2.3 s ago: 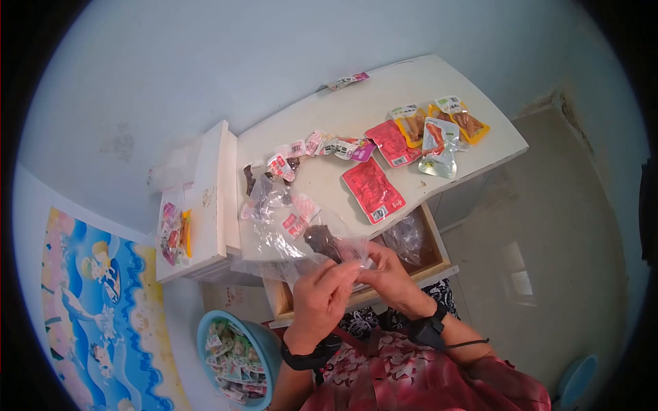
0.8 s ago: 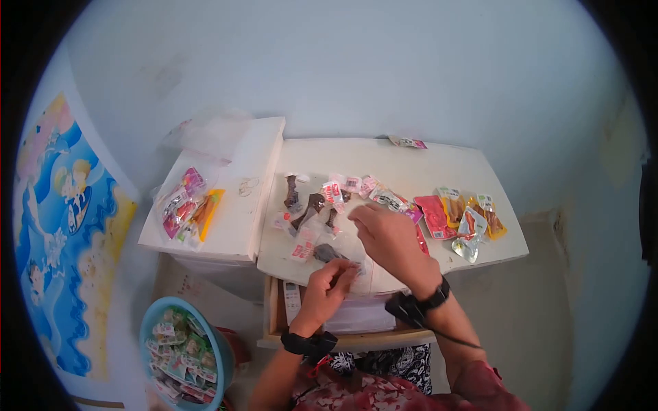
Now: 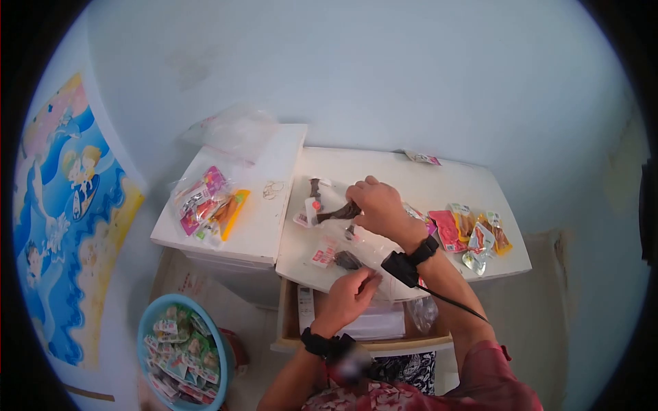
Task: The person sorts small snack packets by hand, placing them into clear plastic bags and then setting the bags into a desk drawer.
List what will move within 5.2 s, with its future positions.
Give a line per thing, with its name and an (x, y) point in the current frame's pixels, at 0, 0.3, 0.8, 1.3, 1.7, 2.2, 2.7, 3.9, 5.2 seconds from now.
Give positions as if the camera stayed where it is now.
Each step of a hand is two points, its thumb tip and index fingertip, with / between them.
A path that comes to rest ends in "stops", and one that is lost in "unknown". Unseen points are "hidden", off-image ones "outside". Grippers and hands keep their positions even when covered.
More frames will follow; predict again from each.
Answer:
clear zip bag: (350, 257) (357, 260) (371, 260) (379, 263) (378, 267) (394, 268) (377, 274) stops
dark drumstick snack packet: (345, 260) (349, 259) (360, 262) (365, 263) (368, 260) (382, 266) (365, 274) (369, 256) (370, 261)
dark drumstick snack packet: (341, 212) (403, 199) (424, 261) (419, 287) (438, 294) (415, 289) hidden (365, 271) (360, 282)
left hand: (378, 280)/(376, 278) (375, 273)/(375, 272) (377, 272)/(380, 273) (386, 287)/(386, 279) (382, 275)/(380, 276) (408, 287)/(412, 279) (402, 293)/(412, 282) (350, 265)/(332, 243) (352, 266)/(355, 254)
right hand: (361, 214)/(354, 199) (412, 227)/(427, 211) (415, 280)/(422, 264) (446, 287)/(442, 289) (458, 297)/(451, 298) (425, 294)/(419, 294) (397, 299)/(386, 306) (402, 288)/(403, 284) (355, 215)/(354, 215)

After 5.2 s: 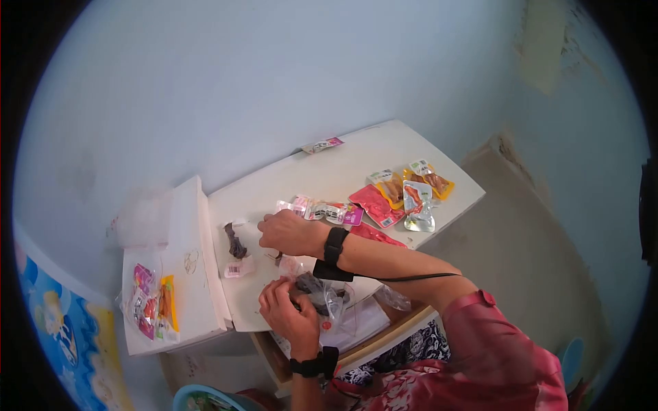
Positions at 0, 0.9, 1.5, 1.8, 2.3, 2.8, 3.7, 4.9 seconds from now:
clear zip bag: (319, 291) (319, 286) (310, 281) (307, 285) (310, 276) (313, 278) stops
dark drumstick snack packet: (313, 304) (319, 295) (300, 301) (299, 300) (297, 298) (293, 298) (299, 303) (312, 301)
dark drumstick snack packet: (281, 254) (383, 257) (394, 269) (365, 269) (310, 266) stops
left hand: (295, 295)/(291, 284) (339, 291)/(310, 277) (337, 294)/(330, 296) (341, 291)/(339, 289) (350, 290)/(348, 284) (330, 303)/(326, 294) (303, 292)/(274, 283) (299, 294)/(271, 269)
right hand: (276, 242)/(275, 243) (397, 254)/(397, 240) (421, 247)/(423, 226) (386, 258)/(390, 247) (345, 286)/(336, 258) (336, 269)/(333, 243) (336, 303)/(332, 283) (348, 259)/(344, 255)

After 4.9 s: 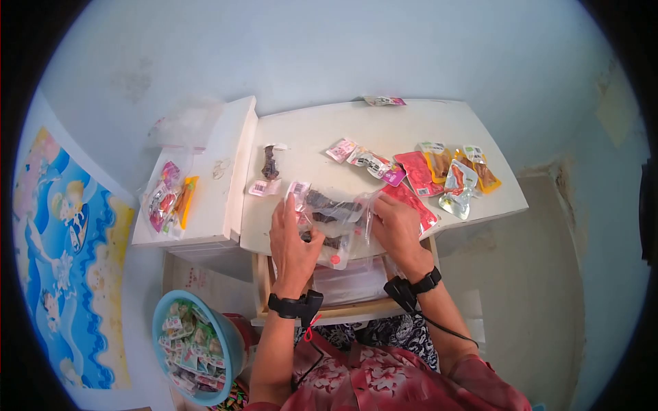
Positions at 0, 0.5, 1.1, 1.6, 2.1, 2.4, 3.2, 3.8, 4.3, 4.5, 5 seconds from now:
clear zip bag: (334, 221) (330, 219) (331, 243) (335, 221) (336, 213) (341, 208) (349, 208) (332, 211) (331, 215) (331, 213) (327, 207)
dark drumstick snack packet: (329, 202) (325, 202) (323, 204) (321, 205) (330, 195) (337, 192) (342, 192) (323, 194) (322, 194) (323, 193) hidden
dark drumstick snack packet: (269, 164) (269, 164) (269, 173) (291, 166) (424, 172) (429, 240) (348, 224) (324, 218) (326, 216) (328, 213) hidden
left hand: (312, 229)/(293, 195) (312, 227)/(298, 201) (316, 228)/(292, 200) (316, 228)/(295, 204) (314, 212)/(296, 192) (342, 228)/(320, 201) (371, 246)/(373, 243) (360, 253)/(361, 249) (321, 252)/(315, 230) (340, 275)/(339, 236) (297, 226)/(302, 213)
right hand: (371, 212)/(369, 205) (383, 194)/(376, 189) (276, 172)/(254, 167) (303, 163)/(301, 160) (430, 188)/(425, 173) (440, 254)/(436, 244) (372, 233)/(368, 232) (357, 238)/(365, 234) (384, 245)/(383, 230) (409, 233)/(413, 200) (386, 187)/(389, 185)

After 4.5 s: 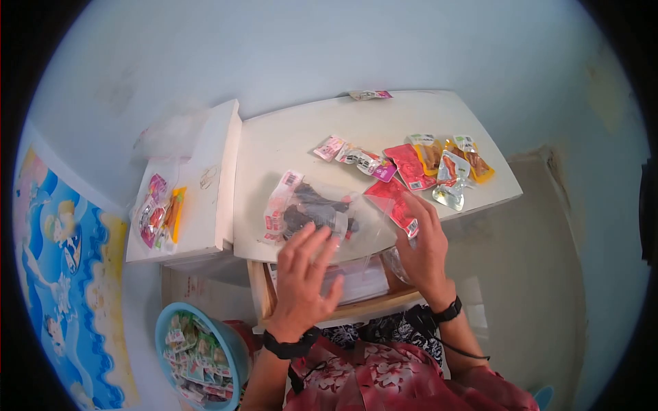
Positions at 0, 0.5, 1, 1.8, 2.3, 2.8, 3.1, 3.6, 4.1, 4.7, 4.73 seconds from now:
clear zip bag: (324, 216) (319, 211) (295, 196) (306, 196) (300, 192) (299, 200) (301, 205) (299, 192) (303, 197) (311, 196) (310, 196)
left hand: (337, 278)/(333, 240) (289, 233)/(294, 219) (240, 190)/(253, 196) (307, 231)/(301, 193) (284, 221)/(283, 189) (292, 225)/(282, 189) (306, 236)/(292, 193) (306, 218)/(293, 191) (307, 240)/(280, 217) (326, 235)/(301, 207) (326, 234)/(303, 207)
right hand: (405, 229)/(406, 197) (378, 185)/(382, 183) (338, 168)/(342, 149) (329, 222)/(321, 195) (324, 201)/(319, 172) (327, 211)/(318, 179) (331, 218)/(320, 184) (320, 223)/(326, 167) (328, 226)/(327, 199) (341, 219)/(329, 182) (340, 220)/(327, 183)

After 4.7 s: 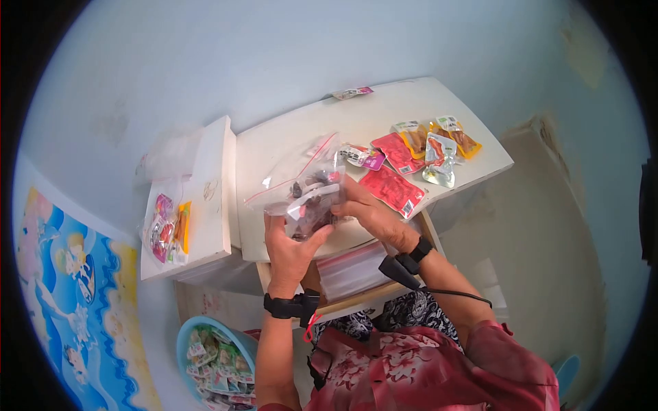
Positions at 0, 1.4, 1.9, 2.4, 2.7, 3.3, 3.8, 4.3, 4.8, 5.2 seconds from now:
clear zip bag: (304, 191) (305, 202) (312, 204) (320, 194) (325, 204) (344, 215) (325, 223) (325, 226) (319, 224) (319, 223)
left hand: (324, 224)/(299, 202) (318, 231)/(305, 207) (316, 237)/(315, 220) (326, 233)/(309, 207) (345, 237)/(321, 212) (326, 236)/(319, 222) (318, 244)/(316, 230) (310, 254)/(317, 238) (313, 250)/(319, 234) (309, 252)/(314, 231)
right hand: (334, 208)/(319, 177) (352, 231)/(338, 209) (358, 226)/(345, 189) (360, 223)/(344, 182) (362, 227)/(352, 182) (377, 210)/(375, 177) (384, 226)/(371, 218) (352, 234)/(367, 225) (342, 223)/(346, 212) (349, 218)/(353, 214)

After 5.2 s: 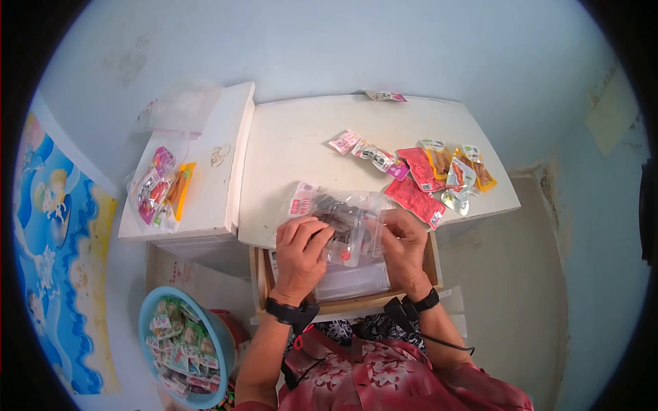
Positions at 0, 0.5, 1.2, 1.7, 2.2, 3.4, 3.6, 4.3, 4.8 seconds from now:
clear zip bag: (337, 221) (335, 221) (339, 221) (334, 217) (336, 217) (313, 196) (319, 196) (313, 186) (320, 198)
left hand: (318, 248)/(331, 228) (284, 202)/(267, 183) (284, 205)/(286, 185) (311, 205)/(296, 182) (310, 198)/(298, 184) (326, 222)/(291, 154) (323, 212)/(310, 175) (319, 214)/(307, 182) (328, 221)/(311, 186)
right hand: (370, 223)/(375, 220) (384, 216)/(383, 211) (380, 212)/(382, 208) (368, 199)/(371, 198) (375, 217)/(402, 186) (336, 153)/(330, 150) (344, 166)/(338, 153) (374, 225)/(373, 190) (370, 182)/(354, 177)

